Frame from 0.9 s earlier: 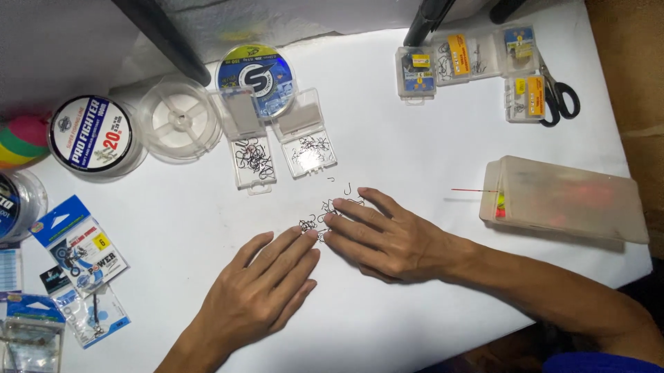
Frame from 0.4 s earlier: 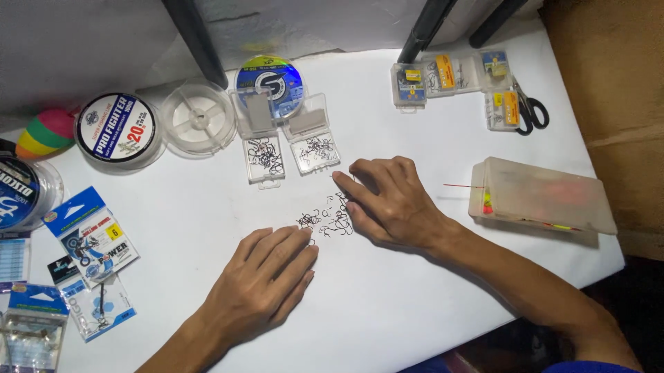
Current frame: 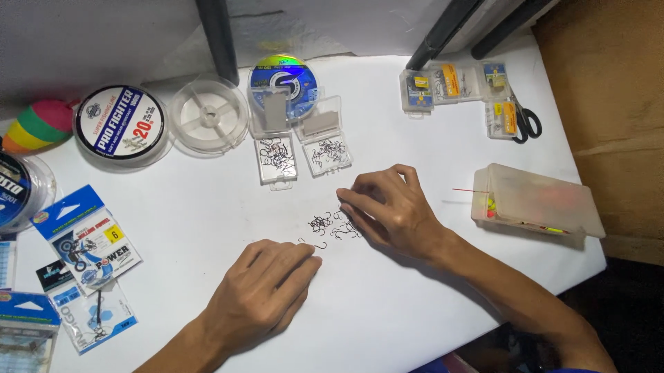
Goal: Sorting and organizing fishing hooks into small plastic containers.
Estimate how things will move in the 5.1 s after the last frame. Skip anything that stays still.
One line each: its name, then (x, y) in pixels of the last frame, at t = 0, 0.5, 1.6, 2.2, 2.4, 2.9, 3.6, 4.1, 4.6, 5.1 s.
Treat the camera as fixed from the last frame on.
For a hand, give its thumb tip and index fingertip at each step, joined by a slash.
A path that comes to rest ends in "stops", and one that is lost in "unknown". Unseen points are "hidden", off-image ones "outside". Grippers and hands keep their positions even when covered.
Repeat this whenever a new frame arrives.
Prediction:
black fishing hook: (341, 199) (336, 204) (347, 195) (294, 181) hidden hidden hidden hidden hidden hidden
small fishing hook: hidden hidden hidden hidden hidden hidden (359, 191) (311, 167) hidden hidden
left hand: (306, 279)/(318, 262) (301, 273)/(313, 255) (295, 257)/(304, 234) (293, 254)/(304, 236) (288, 255)/(299, 234) (333, 215)/(326, 215) (289, 196)/(286, 191) (269, 242)/(278, 235) (298, 227)/(289, 231) (295, 219)/(289, 231)
right hand: (347, 210)/(339, 197) (338, 211)/(341, 203) (352, 204)/(353, 191) (301, 190)/(301, 180) (300, 181)/(295, 166) (368, 207)/(361, 192) (367, 191)/(361, 187) (318, 163)/(312, 161) (332, 229)/(325, 210) (330, 223)/(324, 215)

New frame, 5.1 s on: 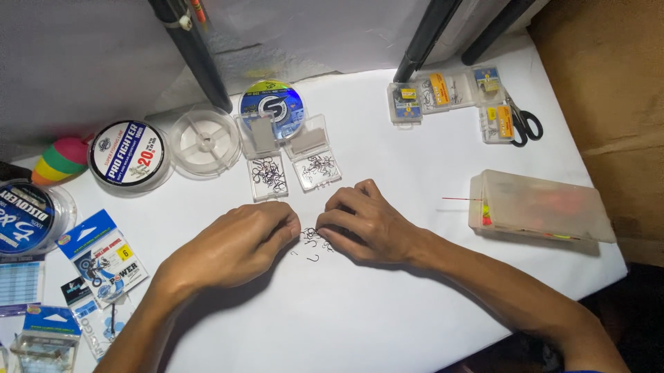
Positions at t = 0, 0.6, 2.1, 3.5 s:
left hand: (287, 231)/(283, 242) (286, 229)/(286, 224) (276, 226)/(281, 228) (277, 188)/(280, 187)

